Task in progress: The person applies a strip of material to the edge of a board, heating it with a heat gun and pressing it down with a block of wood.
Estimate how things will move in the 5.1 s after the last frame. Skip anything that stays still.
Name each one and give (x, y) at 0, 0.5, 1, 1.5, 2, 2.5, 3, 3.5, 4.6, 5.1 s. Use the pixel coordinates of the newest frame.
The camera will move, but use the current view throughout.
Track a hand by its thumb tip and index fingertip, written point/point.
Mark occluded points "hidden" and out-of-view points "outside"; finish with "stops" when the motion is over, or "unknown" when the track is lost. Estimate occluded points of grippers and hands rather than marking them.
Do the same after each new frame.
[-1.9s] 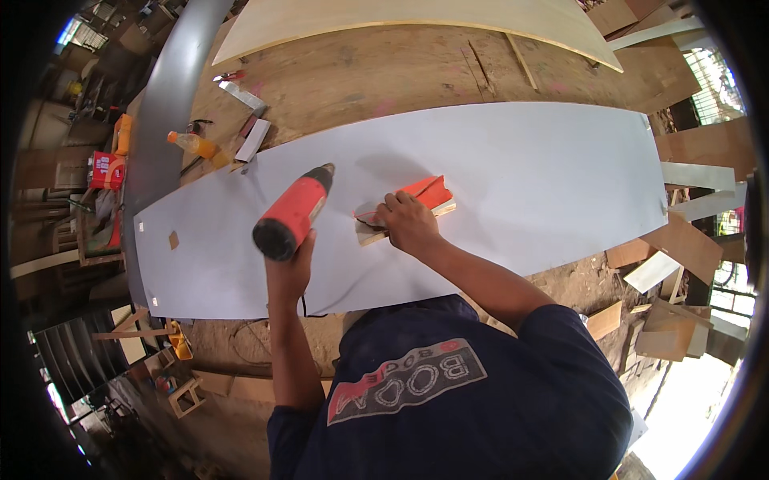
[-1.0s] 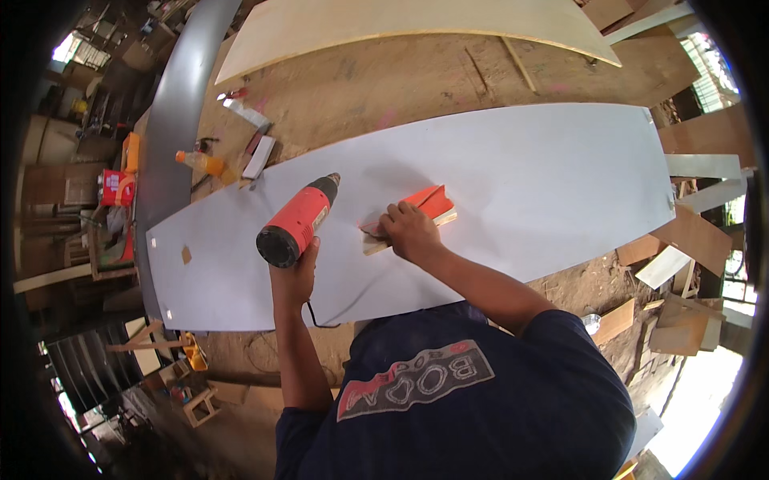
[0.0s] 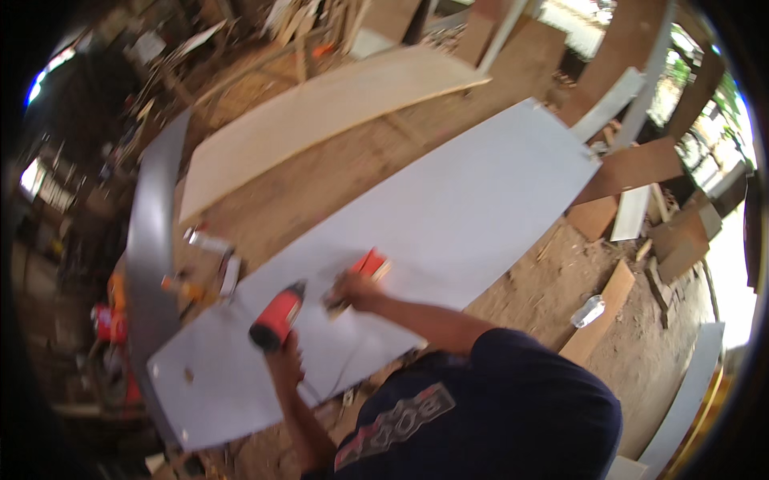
red heat gun: (278, 317) (302, 350) (288, 350) (278, 329) (263, 291) (277, 341) (272, 362) (254, 383) (267, 394) (275, 388)
wooden block with orange pad: (357, 281) (397, 325) (402, 327) (401, 326) (399, 325) (385, 321) (341, 289) (322, 244) (321, 248) (337, 278)
left hand: (293, 333)/(293, 343) (316, 364)/(309, 359) (305, 365)/(296, 360) (293, 345)/(289, 344) (280, 301)/(278, 304) (293, 354)/(290, 352) (291, 375)/(289, 381) (272, 391)/(278, 398) (286, 404)/(283, 405) (294, 400)/(287, 395)
right hand: (345, 297)/(339, 298) (392, 337)/(378, 330) (396, 341)/(385, 331) (397, 337)/(386, 331) (395, 338)/(383, 330) (378, 333)/(366, 326) (328, 295)/(322, 292) (311, 252)/(307, 248) (307, 259)/(306, 251) (325, 284)/(322, 279)

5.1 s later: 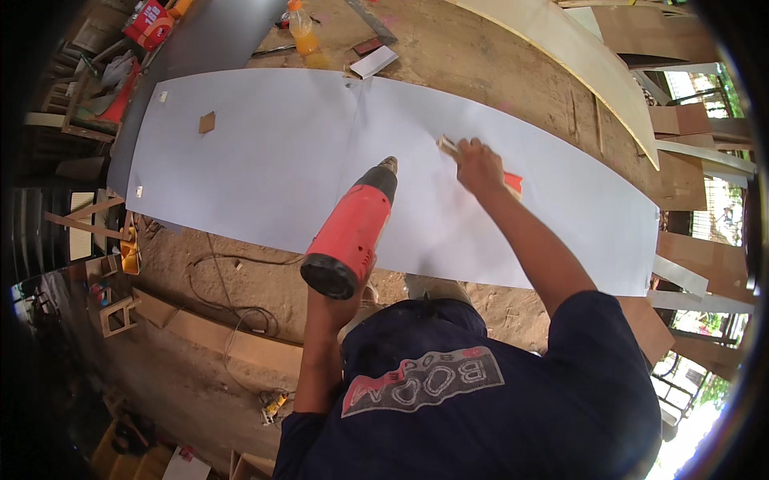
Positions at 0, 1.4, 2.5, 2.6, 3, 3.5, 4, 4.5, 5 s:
red heat gun: (352, 229) (371, 230) (405, 245) (407, 238) (422, 229) (435, 232) (436, 229) (422, 216) (440, 217)
wooden block with orange pad: (481, 167) (483, 150) (554, 249) (554, 245) (564, 216) (573, 196) (583, 201) (485, 134) (566, 169)
left hand: (371, 263)/(359, 247) (380, 265)/(371, 252) (408, 275)/(402, 253) (411, 269)/(404, 246) (427, 260)/(418, 238) (446, 265)/(433, 242) (444, 261)/(430, 240) (431, 254)/(414, 234) (446, 253)/(434, 229)
right hand: (464, 161)/(465, 153) (464, 144)/(465, 134) (545, 233)/(551, 230) (546, 228)/(552, 226) (555, 200)/(560, 198) (566, 184)/(570, 180) (585, 183)/(595, 179) (492, 106)/(504, 108) (571, 151)/(578, 150)

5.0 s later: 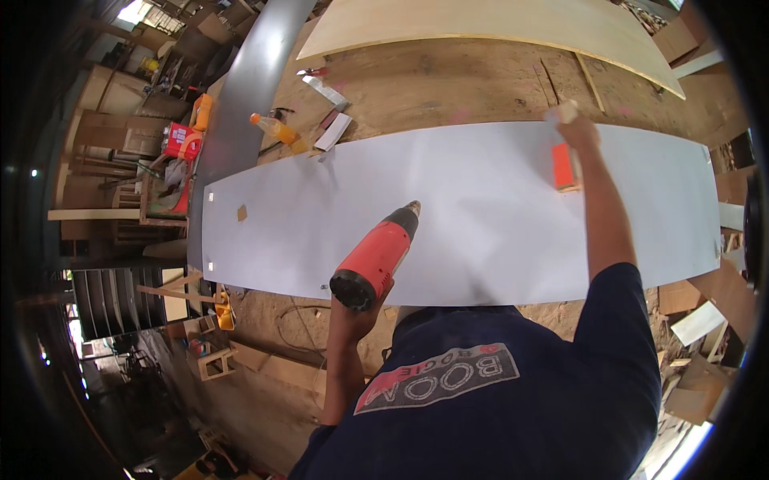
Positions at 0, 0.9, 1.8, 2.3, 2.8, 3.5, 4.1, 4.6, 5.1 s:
red heat gun: (376, 256) (375, 253) (357, 251) (366, 257) (362, 272) (368, 259) (352, 239) (348, 219) (361, 210)
wooden block with orange pad: (566, 149) (533, 182) (448, 252) (534, 293) (546, 289) (549, 295) (555, 304) (563, 285) (561, 219)
left hand: (389, 285)/(374, 267) (387, 278)/(373, 261) (367, 281)/(356, 270) (366, 285)/(360, 276) (366, 300)/(358, 287) (375, 286)/(367, 275) (363, 266)/(353, 257) (362, 243)/(353, 238) (377, 231)/(369, 225)
right hand: (561, 126)/(572, 121) (525, 160)/(542, 144) (439, 228)/(460, 217) (546, 280)/(560, 277) (560, 279)/(574, 274) (558, 277)/(578, 278) (560, 282)/(585, 282) (567, 262)/(583, 261) (558, 195)/(573, 191)

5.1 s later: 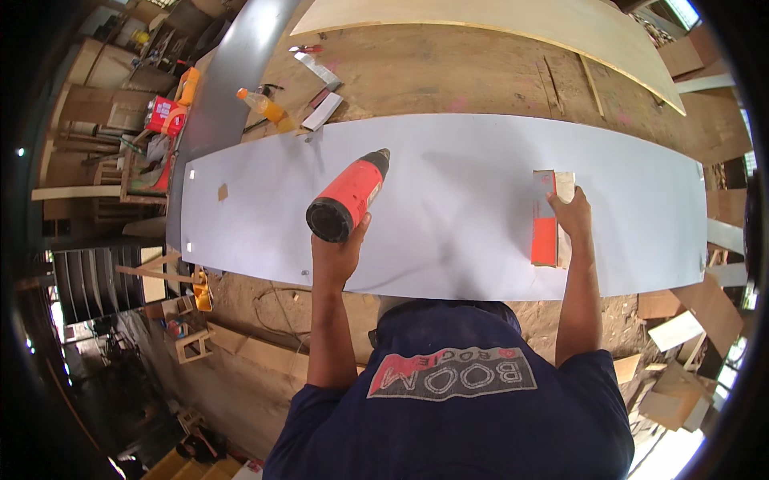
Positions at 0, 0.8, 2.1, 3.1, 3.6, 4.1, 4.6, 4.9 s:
red heat gun: (350, 194) (369, 179) (331, 171) (338, 194) (335, 203) (345, 213) (342, 218) (331, 214)
wooden block with orange pad: (552, 218) (540, 220) stops
left hand: (365, 218)/(356, 211) (380, 200)/(374, 197) (339, 199)/(337, 201) (345, 219)/(339, 212) (344, 229)/(338, 215) (349, 236)/(346, 218) (345, 240)/(341, 228) (337, 240)/(333, 227)
right hand: (551, 194)/(566, 191) (538, 198)/(559, 192) stops

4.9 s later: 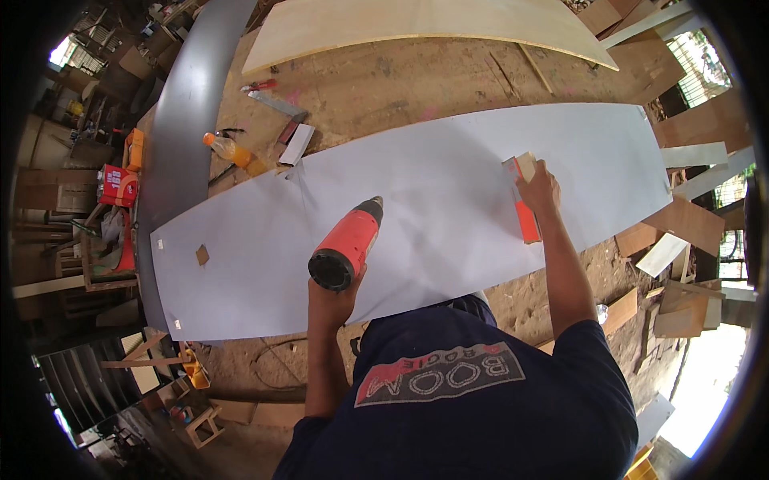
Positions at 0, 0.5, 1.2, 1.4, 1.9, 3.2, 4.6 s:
red heat gun: (347, 244) (369, 255) (401, 273) (390, 266) (324, 244) (427, 260) (391, 248)
left hand: (362, 269)/(352, 257) (380, 282)/(368, 260) (396, 299)/(395, 280) (393, 295)/(383, 273) (344, 271)/(330, 261) (436, 286)/(426, 270) (437, 261)/(423, 270)
right hand: (521, 179)/(536, 170) (520, 178)/(535, 168) (520, 178)/(535, 168) (520, 178)/(535, 168) (520, 178)/(536, 168) (511, 180)/(522, 165) (508, 177)/(512, 161)

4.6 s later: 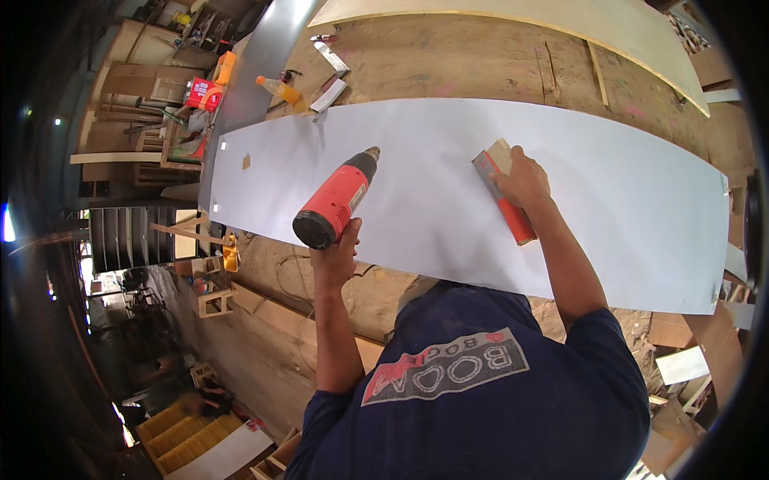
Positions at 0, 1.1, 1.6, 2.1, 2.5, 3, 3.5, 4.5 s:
red heat gun: (336, 198) (293, 240) (313, 211) (311, 210) (308, 204) stops
wooden block with orange pad: (507, 192) (405, 124) (429, 195) (402, 130) (423, 219) (427, 164) (400, 232) (411, 249)
left hand: (357, 221)/(350, 225) (299, 247)/(309, 250) (307, 221)/(321, 214) (322, 228)/(325, 237) (384, 235)/(378, 204) (403, 168)/(406, 149) (375, 232)/(381, 216) (393, 244)/(398, 229)
right hand: (497, 177)/(514, 162) (387, 126)/(386, 124) (420, 200)/(410, 194) (385, 134)/(383, 130) (406, 233)/(403, 225) (412, 170)/(414, 162) (384, 235)/(390, 226) (395, 248)/(402, 238)

